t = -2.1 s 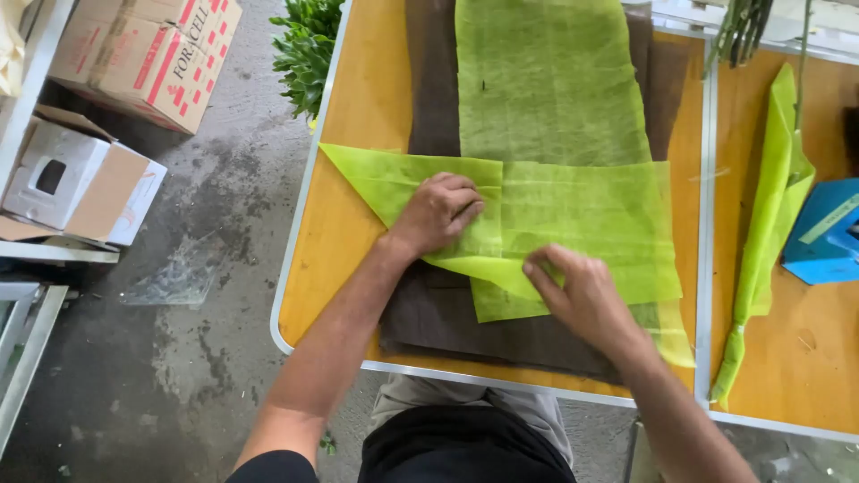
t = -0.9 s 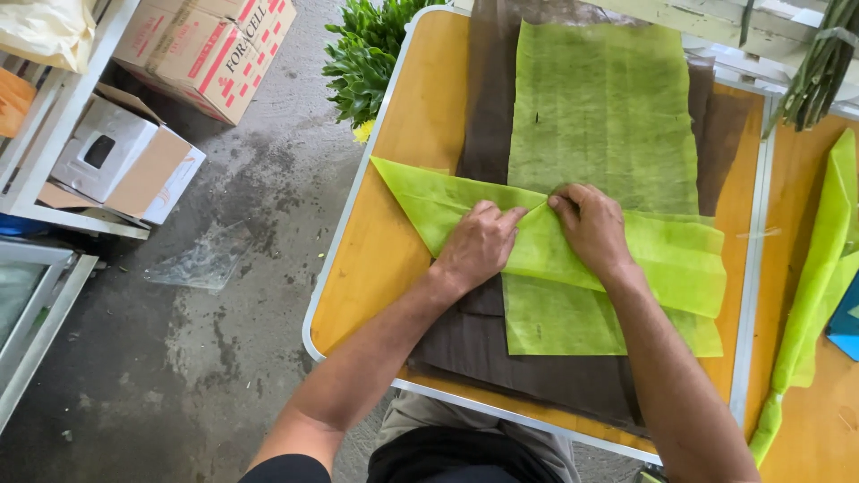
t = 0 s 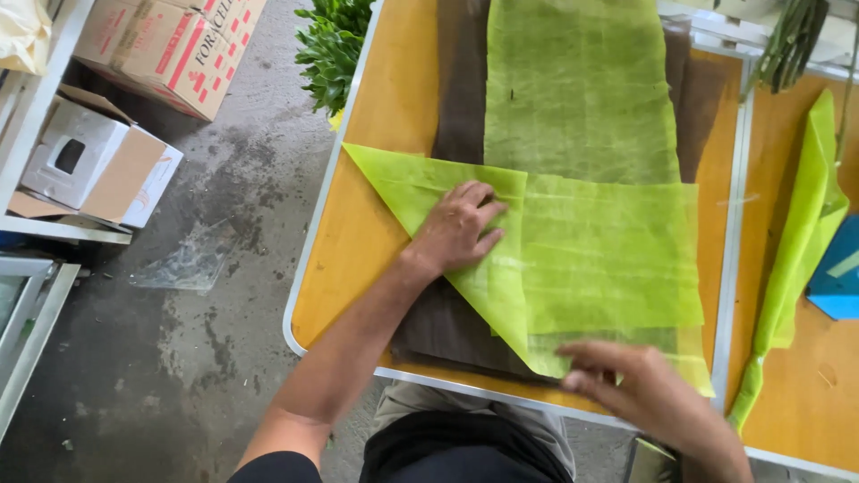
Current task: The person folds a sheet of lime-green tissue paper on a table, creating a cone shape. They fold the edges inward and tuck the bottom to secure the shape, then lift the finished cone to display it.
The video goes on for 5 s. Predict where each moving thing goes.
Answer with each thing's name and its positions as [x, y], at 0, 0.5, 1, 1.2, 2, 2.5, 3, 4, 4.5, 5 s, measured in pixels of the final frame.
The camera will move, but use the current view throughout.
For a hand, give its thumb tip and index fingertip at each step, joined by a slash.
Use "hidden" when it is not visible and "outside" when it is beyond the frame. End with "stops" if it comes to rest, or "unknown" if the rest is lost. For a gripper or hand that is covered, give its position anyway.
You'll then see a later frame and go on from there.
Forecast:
folded lime-green tissue sheet: [550, 255] [564, 260] [548, 261] [543, 265] [537, 271] [530, 270] [530, 276] [533, 275] stops
left hand: [501, 234]/[503, 208] [526, 268]/[523, 206] [504, 245]/[496, 203] [502, 243]/[489, 205] [472, 231]/[454, 195] [452, 213]/[459, 181] [482, 202]/[455, 196] [465, 210]/[461, 203] [506, 259]/[528, 226] [503, 249]/[519, 225]
right hand: [566, 387]/[551, 354] [681, 213]/[703, 195] [643, 311]/[644, 303] [628, 340]/[628, 333] [627, 364]/[623, 354] [610, 362]/[607, 352] [616, 359]/[611, 350] [640, 259]/[639, 251] [589, 251]/[593, 222] [595, 303]/[589, 291]

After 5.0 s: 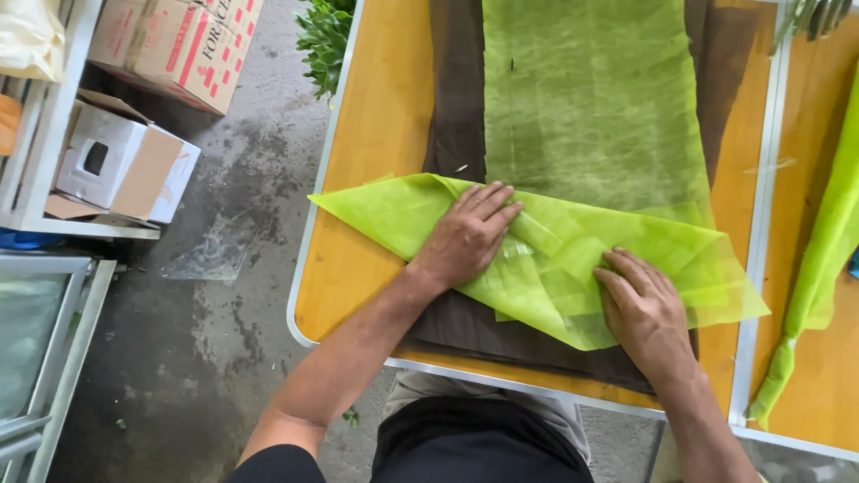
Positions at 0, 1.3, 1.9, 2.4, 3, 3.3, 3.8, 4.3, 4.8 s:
folded lime-green tissue sheet: [544, 258] [547, 255] [533, 257] [538, 247] [531, 255] [537, 254] [534, 256] [533, 248] [534, 241]
left hand: [506, 230]/[522, 204] [512, 231]/[526, 192] [515, 231]/[530, 190] [517, 228]/[535, 195] [516, 229]/[531, 191] [516, 230]/[531, 192] [519, 230]/[532, 194] [525, 229]/[535, 193] [526, 230]/[538, 186]
right hand: [604, 284]/[596, 271] [675, 265]/[681, 257] [680, 252]/[678, 245] [507, 246]/[514, 218] [662, 234]/[689, 211] [647, 225]/[682, 189] [587, 231]/[611, 204] outside outside

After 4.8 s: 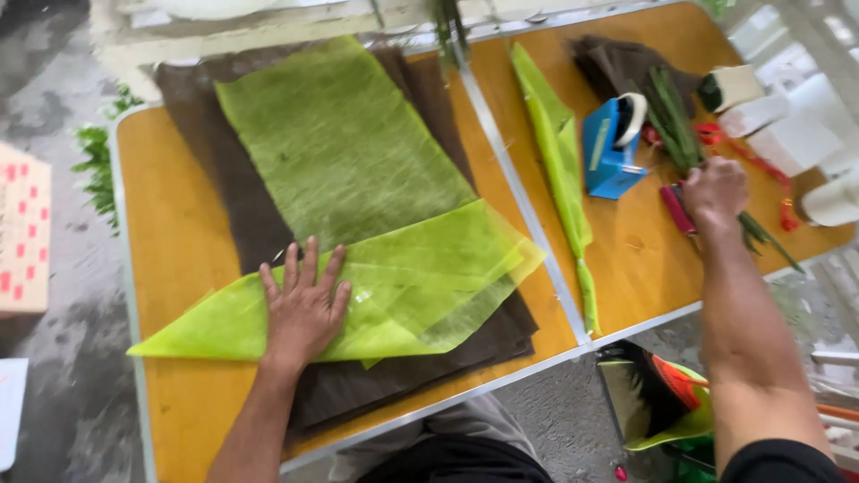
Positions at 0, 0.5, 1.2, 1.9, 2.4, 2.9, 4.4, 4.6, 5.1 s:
folded lime-green tissue sheet: [362, 291] [376, 297] [377, 295] [366, 302] [379, 296] [371, 297] [373, 293] [371, 292] [381, 293]
green plant stem: hidden hidden [402, 248] [415, 275] [436, 319] [437, 313] [394, 313] [395, 312] [401, 316]
left hand: [349, 286]/[341, 246] [346, 289]/[332, 257] [331, 287]/[335, 277] [318, 290]/[310, 248] [376, 313]/[362, 275] [380, 322]/[360, 282] [383, 317]/[362, 284] [381, 317]/[362, 284] [373, 314]/[363, 285]
right hand: [698, 168]/[706, 175] [634, 237]/[622, 234] [423, 244]/[419, 240] [433, 267]/[428, 264] [460, 314]/[438, 315] [468, 305]/[448, 305] [427, 300]/[415, 304] [429, 298]/[416, 302] [439, 305]/[418, 309]

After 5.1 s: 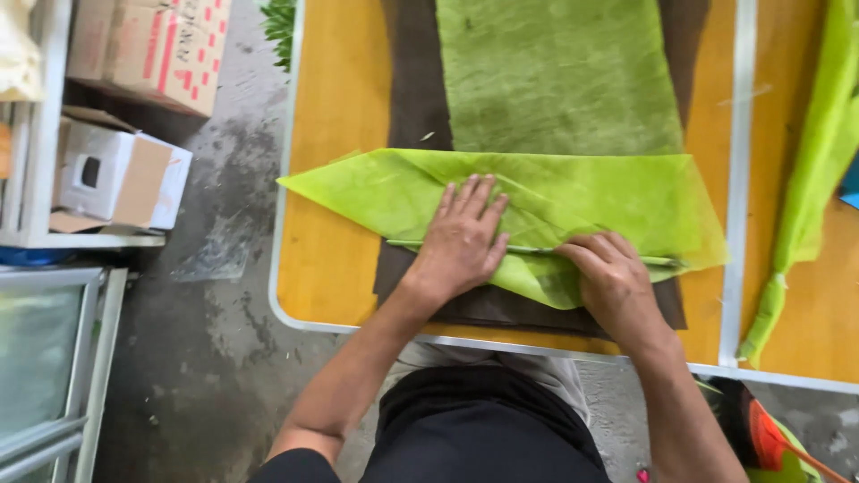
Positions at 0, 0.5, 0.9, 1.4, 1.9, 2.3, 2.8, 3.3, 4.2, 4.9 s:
folded lime-green tissue sheet: [523, 217] [522, 221] [515, 219] [517, 214] [517, 216] [519, 209] [515, 208] [513, 212] [508, 210] [507, 208]
left hand: [507, 235]/[506, 200] [514, 232]/[506, 200] [519, 234]/[507, 202] [518, 249]/[509, 247] [514, 244]/[504, 248] [513, 243]/[501, 235] [511, 240]/[497, 233] [504, 223]/[508, 210] [503, 245]/[494, 247] [499, 255]/[493, 248]
right hand: [582, 256]/[557, 250] [586, 251]/[563, 244] [509, 318]/[516, 274] [530, 290]/[530, 281] [529, 267]/[534, 261] [534, 231]/[540, 229] [609, 233]/[617, 211] [542, 255]/[531, 249] stops

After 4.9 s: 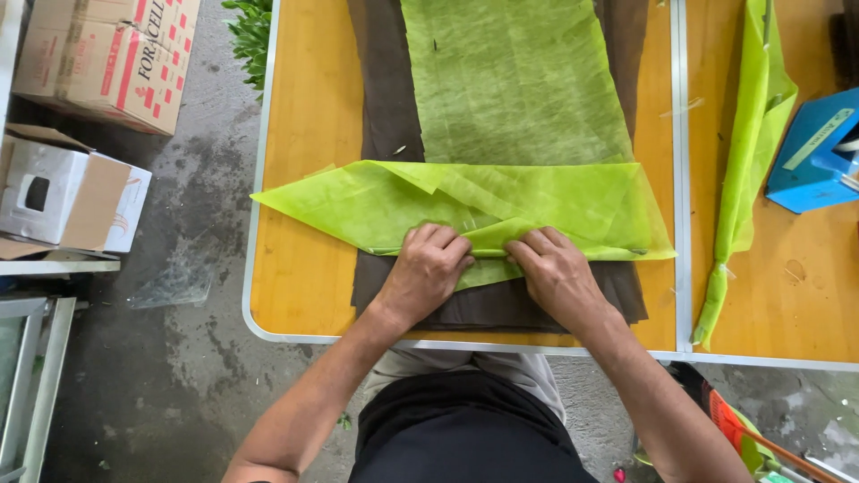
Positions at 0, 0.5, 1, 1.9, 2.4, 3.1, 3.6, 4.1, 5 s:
folded lime-green tissue sheet: [476, 215] [479, 216] [472, 214] [475, 212] [471, 213] [466, 207] [468, 207] [465, 209] [462, 202]
left hand: [471, 260]/[465, 253] [471, 252]/[460, 253] [476, 255]/[460, 255] [459, 245]/[456, 248] [464, 245]/[451, 246] [468, 240]/[454, 243] [466, 240]/[451, 240] [468, 224]/[460, 196] [451, 226]/[445, 219]
right hand: [514, 252]/[506, 249] [522, 252]/[511, 251] [519, 251]/[514, 246] [536, 242]/[530, 236] [539, 240]/[530, 230] [537, 235]/[542, 225] [551, 226]/[551, 222] [560, 224]/[553, 220] [563, 205]/[542, 200]

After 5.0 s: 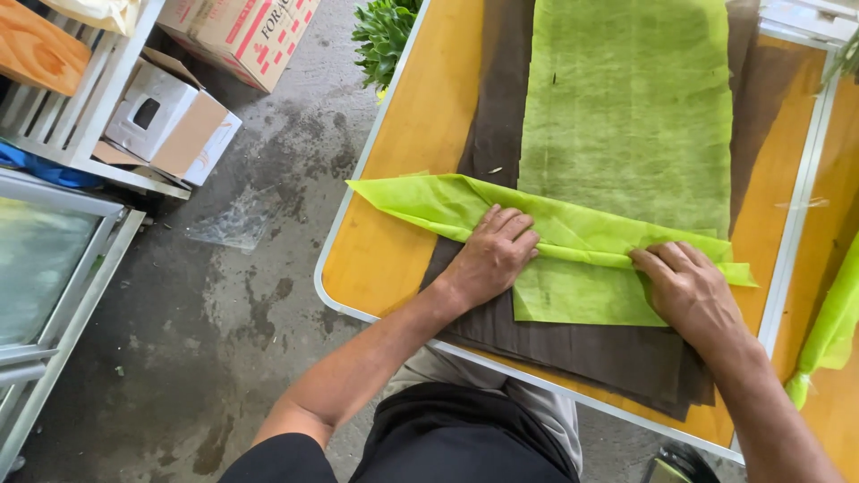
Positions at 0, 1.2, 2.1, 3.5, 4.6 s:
folded lime-green tissue sheet: [550, 231] [557, 256] [566, 266] stops
green plant stem: hidden hidden [636, 315] [659, 330] [603, 339]
left hand: [534, 251]/[531, 242] [527, 268]/[539, 241] [544, 305]/[544, 243] [546, 339]/[569, 275] [561, 317]/[565, 277]
right hand: [653, 263]/[632, 252] [599, 329]/[638, 268] [658, 322]/[649, 315] [559, 364]/[566, 344] [558, 345]/[553, 338]

